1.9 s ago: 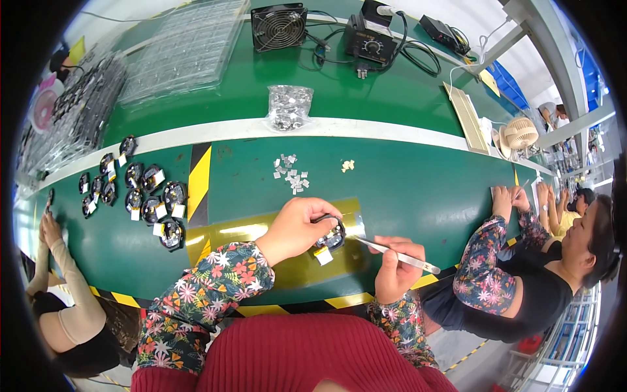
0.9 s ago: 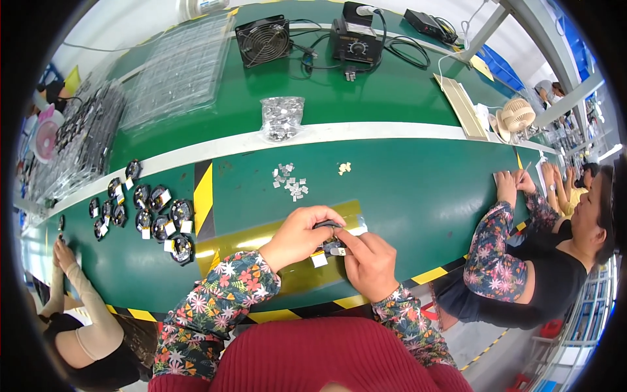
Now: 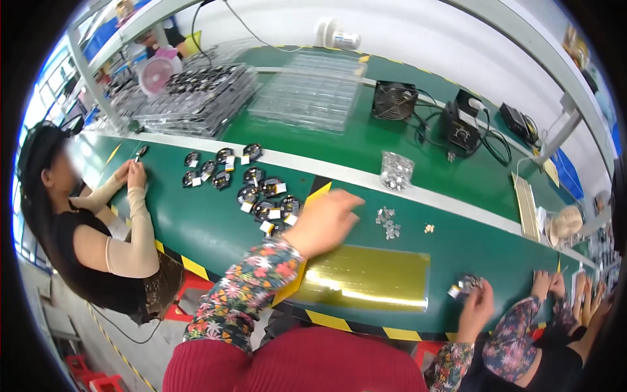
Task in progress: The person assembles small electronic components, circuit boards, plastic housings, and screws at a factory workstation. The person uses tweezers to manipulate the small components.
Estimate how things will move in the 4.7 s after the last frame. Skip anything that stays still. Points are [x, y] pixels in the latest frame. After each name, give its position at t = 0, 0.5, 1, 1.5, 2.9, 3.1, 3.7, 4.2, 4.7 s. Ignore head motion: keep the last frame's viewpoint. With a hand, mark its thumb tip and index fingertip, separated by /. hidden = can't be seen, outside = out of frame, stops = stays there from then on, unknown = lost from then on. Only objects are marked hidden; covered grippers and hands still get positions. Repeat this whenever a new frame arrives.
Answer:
metal tweezers: [437, 274] [462, 259] [397, 237] [402, 237] [391, 243] [391, 246] [385, 252] [403, 234] [401, 228]
round black housing with circuit board: [468, 285] [502, 286] [502, 286] [502, 286] hidden hidden hidden hidden hidden
round black housing with circuit board: [271, 187] [271, 182] [384, 212] [385, 230] [382, 243] [383, 243] [378, 247] [380, 247] [377, 257]
left hand: [357, 218]/[362, 202] [272, 180]/[277, 172] [376, 219]/[381, 214] [379, 245]/[387, 222] [383, 245]/[390, 230] [380, 246]/[392, 231] [386, 234]/[387, 236] [385, 243]/[390, 237] [384, 254]/[391, 248]
right hand: [481, 290]/[486, 281] [466, 261]/[471, 252] [389, 236]/[399, 225] [397, 238]/[399, 232] [398, 246]/[398, 238] [399, 247]/[398, 238] [396, 251]/[393, 240] [399, 239]/[402, 232] [405, 232]/[404, 226]

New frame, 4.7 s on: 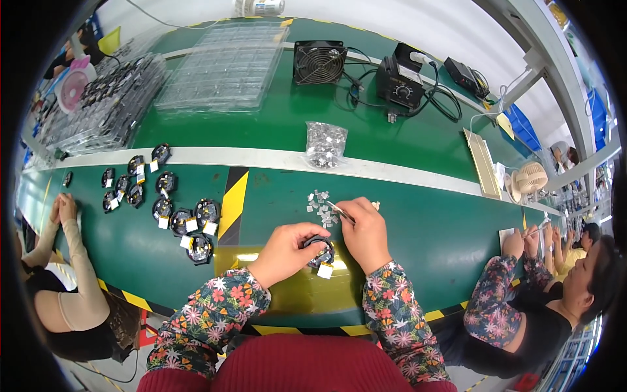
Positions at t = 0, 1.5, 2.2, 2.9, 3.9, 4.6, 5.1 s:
metal tweezers: [342, 212] [337, 232] [339, 223] [429, 205] [407, 274] [383, 213] [426, 204]
round black housing with circuit board: [318, 252] [316, 246] [322, 250] [316, 251] [354, 265] [354, 273] [349, 269]
left hand: [326, 246]/[333, 238] [323, 237]/[325, 228] [323, 241]/[328, 234] [322, 244]/[328, 235] [357, 264]/[368, 254] [361, 269]/[369, 262] [355, 265]/[362, 258]
right hand: [347, 215]/[345, 209] [330, 234]/[333, 228] [330, 242]/[339, 235] [445, 197]/[418, 198] [401, 269]/[399, 262] [384, 212]/[383, 209] [423, 201]/[413, 202]

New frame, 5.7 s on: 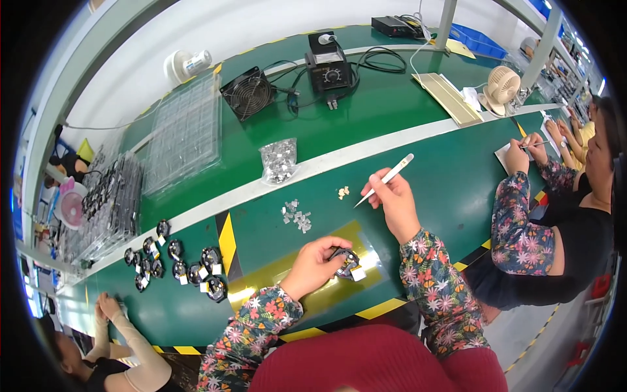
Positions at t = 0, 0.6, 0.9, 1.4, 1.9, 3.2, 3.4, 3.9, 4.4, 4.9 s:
metal tweezers: [385, 179] [309, 210] [310, 208] [394, 185] [399, 245] [398, 225] [395, 226] [391, 230] [387, 235] [389, 237]
right hand: [380, 174]/[374, 184] [324, 214]/[320, 207] [319, 214]/[319, 211] [389, 183]/[382, 194] [392, 244]/[385, 238] [398, 223]/[394, 215] [397, 223]/[394, 220] unknown

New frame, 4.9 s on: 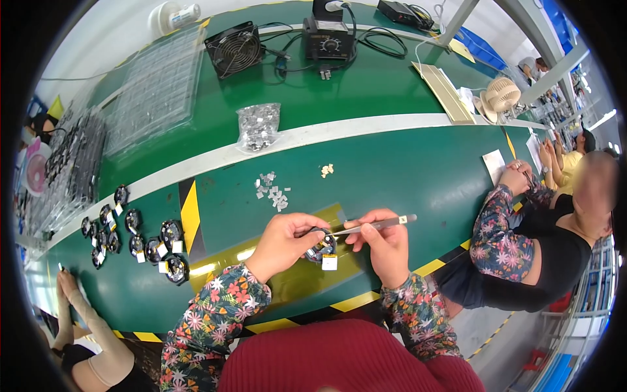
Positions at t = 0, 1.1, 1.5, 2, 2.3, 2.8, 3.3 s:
metal tweezers: [375, 225] hidden hidden hidden hidden [413, 179] [307, 208]
round black housing with circuit board: [318, 245] [314, 238] [314, 242] [315, 243] [317, 242] [451, 201] [479, 190]
round black housing with circuit board: [121, 196] [121, 196] [121, 196] [121, 196] [121, 196] [119, 199] [149, 171]
left hand: [326, 234]/[333, 228] [312, 232]/[322, 226] [319, 233]/[330, 224] [320, 231]/[326, 223] [321, 232]/[327, 213] [145, 191]/[144, 181] [167, 173]/[152, 151]
right hand: [370, 225]/[367, 221] [330, 250]/[324, 235] [339, 247]/[330, 236] [335, 247]/[331, 229] [339, 238]/[334, 221] [415, 177]/[414, 165] [316, 202]/[313, 196]

